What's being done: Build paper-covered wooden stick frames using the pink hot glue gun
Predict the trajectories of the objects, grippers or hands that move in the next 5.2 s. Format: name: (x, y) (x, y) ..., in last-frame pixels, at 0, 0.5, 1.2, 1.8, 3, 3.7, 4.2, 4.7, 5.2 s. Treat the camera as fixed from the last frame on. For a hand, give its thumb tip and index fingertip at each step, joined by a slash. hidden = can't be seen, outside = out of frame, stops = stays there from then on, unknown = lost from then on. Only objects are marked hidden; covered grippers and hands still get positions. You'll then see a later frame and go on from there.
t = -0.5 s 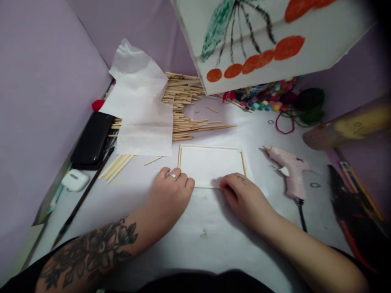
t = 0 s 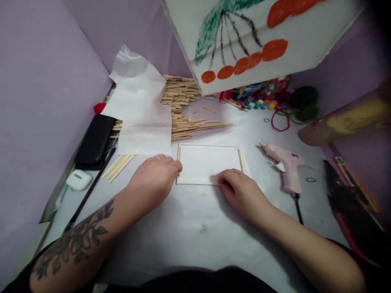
pink hot glue gun: (285, 160) (285, 160) (285, 160) (285, 160) (297, 171) (287, 181) (297, 175) (294, 173) (298, 175)
left hand: (175, 170)/(177, 174) (174, 180)/(174, 186) (187, 182)/(192, 186) (185, 181)/(191, 186) (231, 186)/(233, 184) (231, 183)/(239, 181) (230, 183)/(238, 186) (230, 180)/(227, 181) (228, 185)/(227, 184)
right hand: (225, 183)/(220, 186) (224, 182)/(220, 186) (247, 176)/(243, 175) (247, 181)/(239, 182) (294, 190)/(296, 188) (287, 198)/(294, 200) (298, 190)/(297, 194) (297, 184)/(295, 193) (297, 188)/(293, 199)

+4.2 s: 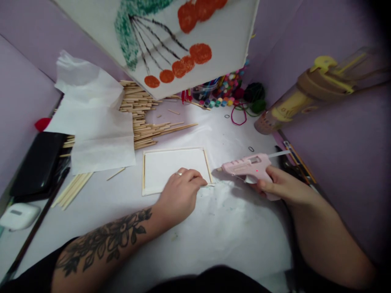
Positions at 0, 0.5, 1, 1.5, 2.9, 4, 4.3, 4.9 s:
pink hot glue gun: (252, 167) (250, 165) (252, 167) (251, 170) (247, 173) (217, 164) stops
paper-covered wooden stick frame: (176, 167) (176, 167) (177, 167) (176, 166) (177, 171) (176, 172) (176, 174) (178, 176)
left hand: (197, 186)/(206, 186) (196, 183)/(195, 184) (196, 187)/(196, 187) (189, 181)/(188, 183) (185, 203)/(189, 203) (151, 191)/(156, 185) (152, 187)/(154, 191) (159, 189)/(160, 191)
right hand: (252, 180)/(255, 183) (250, 176)/(253, 183) (250, 180)/(252, 189) (250, 183)/(251, 192) (248, 187)/(244, 188) (216, 178)/(213, 178) stops

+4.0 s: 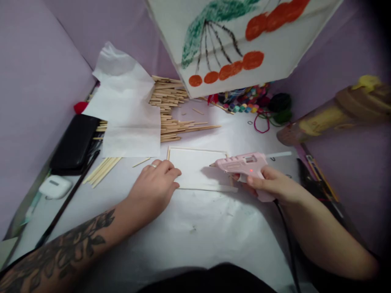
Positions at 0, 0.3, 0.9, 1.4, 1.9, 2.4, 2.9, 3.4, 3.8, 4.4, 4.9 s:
pink hot glue gun: (247, 165) (244, 166) (244, 165) (244, 165) (221, 169) (206, 174) (192, 173) (185, 172) (186, 173) (191, 173) (195, 173)
paper-covered wooden stick frame: (199, 168) (198, 170) (200, 172) (199, 172) (197, 173) (194, 171) (196, 175) stops
left hand: (174, 182)/(178, 178) (175, 179)/(175, 183) (181, 182)/(181, 183) (177, 183)/(180, 187) (163, 191)/(165, 185) (166, 192)/(168, 185) (167, 193)/(169, 185) (166, 193)/(169, 182) (166, 193)/(170, 177) stops
right hand: (244, 178)/(235, 179) (244, 178)/(234, 179) (245, 179)/(233, 178) (243, 179)/(233, 178) (217, 185)/(230, 193) (205, 189)/(221, 194) (195, 187)/(197, 188) (185, 184)/(192, 189) (184, 185)/(196, 188) (189, 185)/(202, 190) (194, 185)/(208, 190)

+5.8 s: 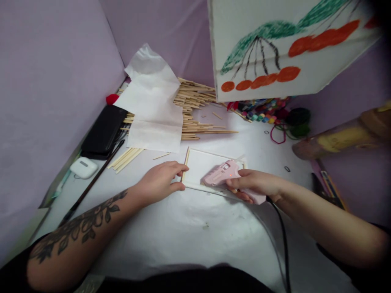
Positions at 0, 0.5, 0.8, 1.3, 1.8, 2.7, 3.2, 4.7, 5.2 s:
pink hot glue gun: (225, 173) (233, 174) (239, 176) (252, 180) (266, 184) (285, 188) (284, 188) hidden (284, 194)
right hand: (225, 183)/(237, 191) (232, 185)/(244, 194) (239, 186)/(251, 196) (252, 189)/(266, 201) (267, 194)/(283, 208) (288, 200)/(294, 212) (288, 200)/(293, 210) unknown

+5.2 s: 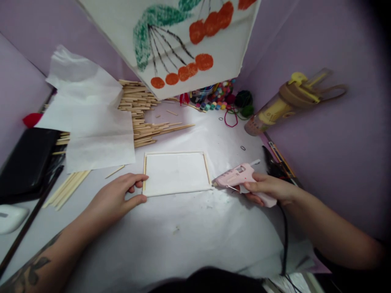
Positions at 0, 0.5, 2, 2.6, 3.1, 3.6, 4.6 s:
pink hot glue gun: (238, 177) (238, 176) (228, 179) (224, 179) (221, 180) (215, 180) (199, 180)
right hand: (242, 186)/(241, 193) (239, 185)/(241, 193) (226, 195)/(239, 197) (224, 196)/(239, 199) (221, 196)/(234, 198) (215, 197)/(225, 197) (198, 198)/(203, 193)

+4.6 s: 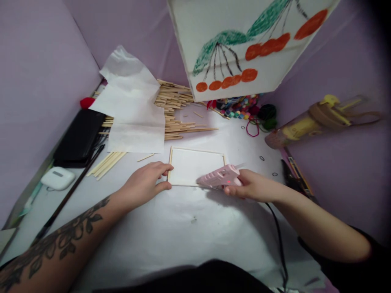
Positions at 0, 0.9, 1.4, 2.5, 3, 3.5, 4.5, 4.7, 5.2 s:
pink hot glue gun: (222, 177) (211, 175) (204, 174) (192, 174) stops
left hand: (170, 184)/(173, 170) (169, 185)/(172, 171) (170, 186)/(172, 171) (160, 176)/(173, 170) (157, 179)/(173, 172) stops
right hand: (222, 191)/(222, 190) (211, 190)/(214, 189) (202, 190)/(206, 188) (190, 190)/(193, 186) (188, 188)/(201, 190) (189, 190)/(203, 192) stops

